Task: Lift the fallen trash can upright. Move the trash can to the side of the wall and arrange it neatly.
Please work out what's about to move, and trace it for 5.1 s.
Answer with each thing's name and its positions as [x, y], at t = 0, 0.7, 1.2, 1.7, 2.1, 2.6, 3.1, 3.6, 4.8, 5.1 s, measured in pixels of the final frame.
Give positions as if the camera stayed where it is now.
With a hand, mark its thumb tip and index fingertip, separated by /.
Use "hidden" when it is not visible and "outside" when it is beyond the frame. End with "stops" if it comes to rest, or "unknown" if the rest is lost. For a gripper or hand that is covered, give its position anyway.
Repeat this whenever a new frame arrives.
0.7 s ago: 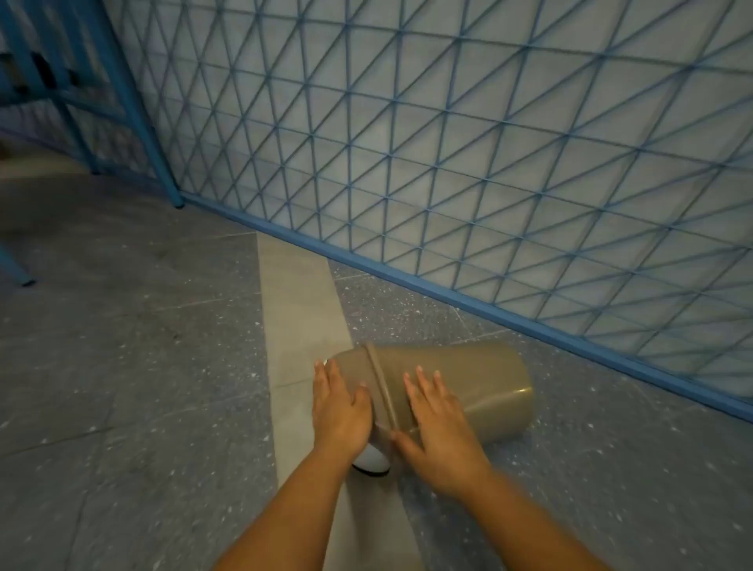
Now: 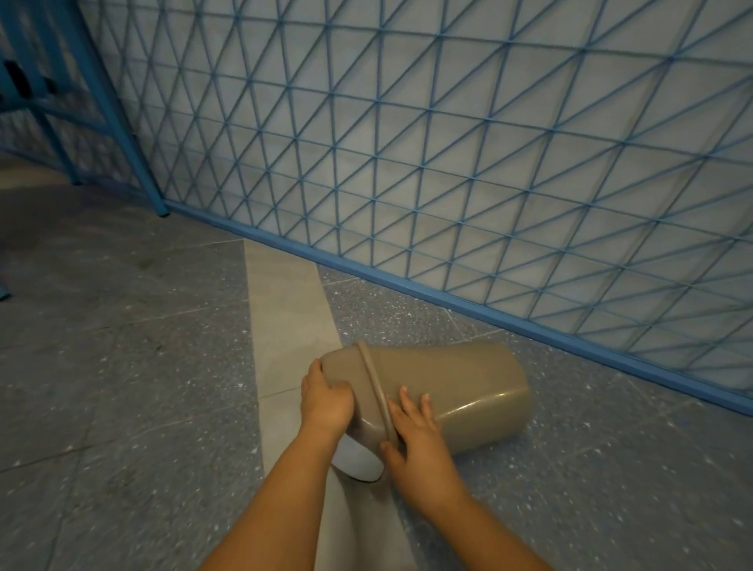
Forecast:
brown trash can with white swing lid: [426, 403] [455, 356] [479, 361] [481, 364] [478, 363] [542, 396] [552, 400] [553, 364] [557, 312] [555, 313]
left hand: [342, 387]/[333, 363] [532, 322]/[527, 271] [570, 343]/[566, 293] [414, 317]/[417, 308] [405, 338]/[410, 335] [469, 365]/[476, 368] [477, 397]/[482, 387] [479, 365]/[468, 337] [494, 291]/[494, 291] [497, 302]/[498, 300]
right hand: [384, 437]/[384, 388] [512, 408]/[515, 377] [535, 418]/[536, 392] [566, 373]/[576, 338] [562, 386]/[563, 350] [637, 424]/[624, 408] [640, 464]/[641, 437] [640, 415]/[649, 392] [621, 342]/[632, 332] [630, 333]/[636, 323]

